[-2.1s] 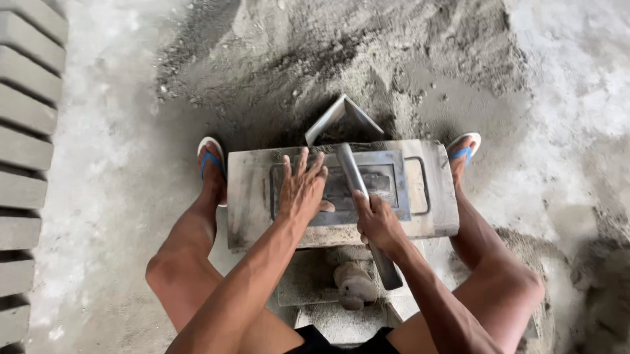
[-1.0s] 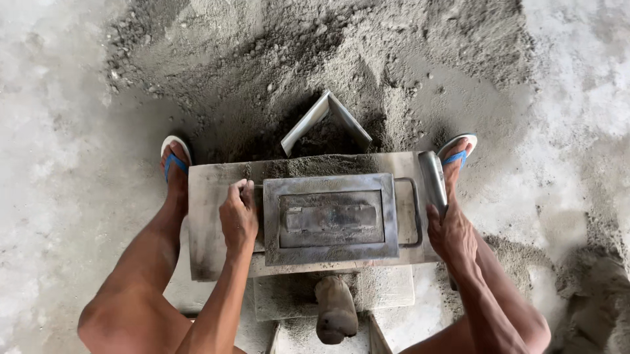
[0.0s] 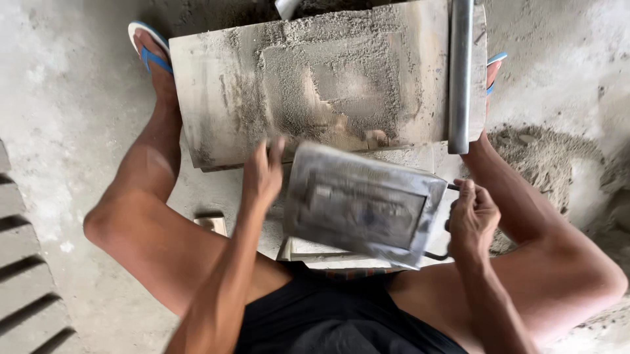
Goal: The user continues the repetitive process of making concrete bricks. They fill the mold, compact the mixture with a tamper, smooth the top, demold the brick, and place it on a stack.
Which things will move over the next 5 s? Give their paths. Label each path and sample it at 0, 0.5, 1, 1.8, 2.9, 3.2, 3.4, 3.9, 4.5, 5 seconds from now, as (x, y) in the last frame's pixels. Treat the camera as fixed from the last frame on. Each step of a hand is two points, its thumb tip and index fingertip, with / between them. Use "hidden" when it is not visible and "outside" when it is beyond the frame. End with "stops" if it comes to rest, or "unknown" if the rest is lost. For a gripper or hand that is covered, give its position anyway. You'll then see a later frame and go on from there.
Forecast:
metal brick mold with handles: (364, 206) (353, 200) (336, 190) stops
gray metal press plate: (362, 209) (361, 237) (360, 226) hidden (364, 227) (368, 227) (351, 178) (192, 87) (196, 95) (196, 95)
fresh concrete brick: hidden (361, 216) (354, 208) (354, 208) (354, 208) (354, 208) (354, 208) (354, 208) (354, 208) (356, 188)
left hand: (286, 142)/(275, 145) (280, 184)/(283, 198) (282, 179)/(282, 180) outside (387, 260)/(375, 217) (375, 234)/(379, 217) (357, 210)/(335, 175) (218, 99)/(191, 104) (274, 177)/(300, 187) (268, 160)/(298, 166)
right hand: (472, 187)/(459, 189) (427, 183)/(431, 188) (426, 170)/(418, 171) (198, 168)/(171, 154) (430, 260)/(435, 220) (434, 265)/(444, 223) (394, 212)/(394, 159) (218, 83)/(193, 36) (457, 186)/(442, 187) (423, 169)/(405, 178)

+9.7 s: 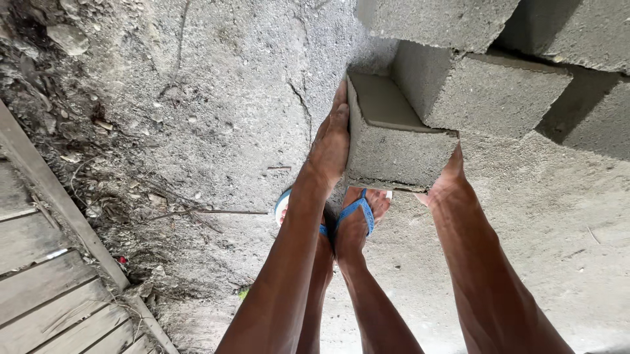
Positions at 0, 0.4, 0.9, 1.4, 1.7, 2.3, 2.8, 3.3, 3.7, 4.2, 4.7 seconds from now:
fresh concrete brick: (398, 133) (376, 111) (376, 111) hidden hidden hidden hidden hidden hidden hidden hidden
black rectangular base plate: (389, 187) (369, 168) (316, 302) (567, 266) outside outside outside outside outside outside outside
left hand: (340, 111)/(343, 85) (334, 151)/(329, 127) (284, 281)/(305, 280) (502, 251)/(494, 259) outside outside outside outside outside outside outside/(621, 225)
right hand: (443, 125)/(418, 107) (397, 140)/(377, 128) (327, 273)/(334, 254) outside outside outside outside outside outside outside outside

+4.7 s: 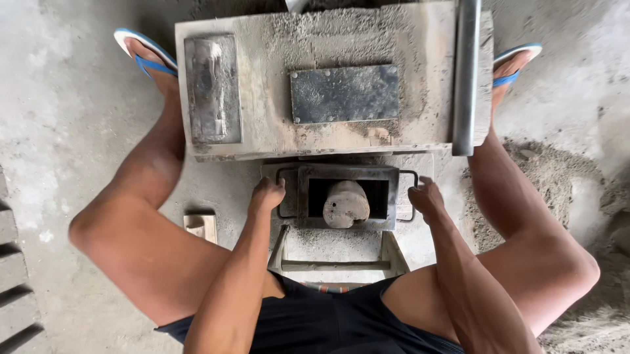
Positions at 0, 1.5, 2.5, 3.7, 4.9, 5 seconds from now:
metal brick mold with handles: (348, 198) (343, 71) stops
flat metal scraper: (295, 5) outside outside outside (322, 2) outside
flat metal scraper: hidden outside outside outside (446, 46) (456, 27)
left hand: (284, 185)/(277, 192) outside outside outside outside outside
right hand: (412, 195)/(418, 184) outside outside outside (525, 1)/outside outside

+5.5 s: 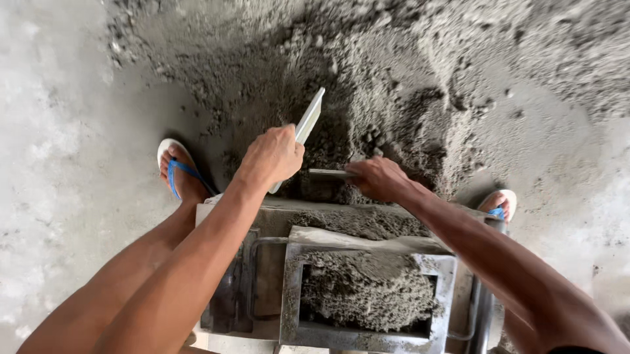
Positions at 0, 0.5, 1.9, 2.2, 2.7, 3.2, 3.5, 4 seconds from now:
flat metal scraper: (298, 138) (300, 143) (309, 295) (307, 318) outside (321, 302) (325, 337) outside
flat metal scraper: (345, 179) (402, 186) (365, 328) (441, 351) outside (420, 322) (427, 311) outside
left hand: (298, 153)/(294, 149) (296, 160)/(293, 156) (308, 310)/(297, 276) (311, 336)/(300, 298) (345, 332)/(377, 309) (301, 311)/(306, 275) outside/(313, 312) outside/(356, 334)
right hand: (363, 191)/(357, 188) (400, 186)/(401, 191) (408, 329)/(374, 317) outside/(438, 336) outside (454, 341)/(430, 314) outside/(441, 309) outside

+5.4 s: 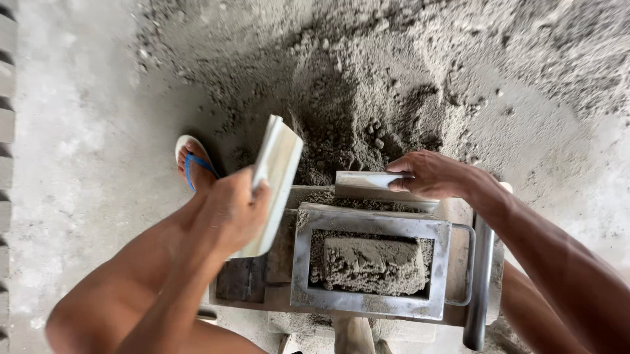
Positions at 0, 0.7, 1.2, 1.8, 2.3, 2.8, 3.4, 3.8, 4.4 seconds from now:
flat metal scraper: (269, 187) (338, 230) (381, 273) (348, 125) (331, 149) stops
flat metal scraper: (384, 189) (444, 245) outside (410, 131) (397, 152) stops
left hand: (268, 193)/(256, 205) (328, 282)/(323, 254) (353, 282)/(386, 268) (330, 141)/(337, 132) (284, 171)/(276, 185) (269, 230)/(265, 232) (194, 231)/(193, 230) (170, 328)/(156, 321) outside/(64, 328)
right hand: (392, 191)/(386, 181) (467, 303)/(450, 269) outside/(409, 353) (433, 156)/(429, 150) (483, 204)/(482, 224) (463, 261)/(448, 254) (342, 250)/(330, 235) (121, 336)/(135, 335) (103, 334)/(97, 302)

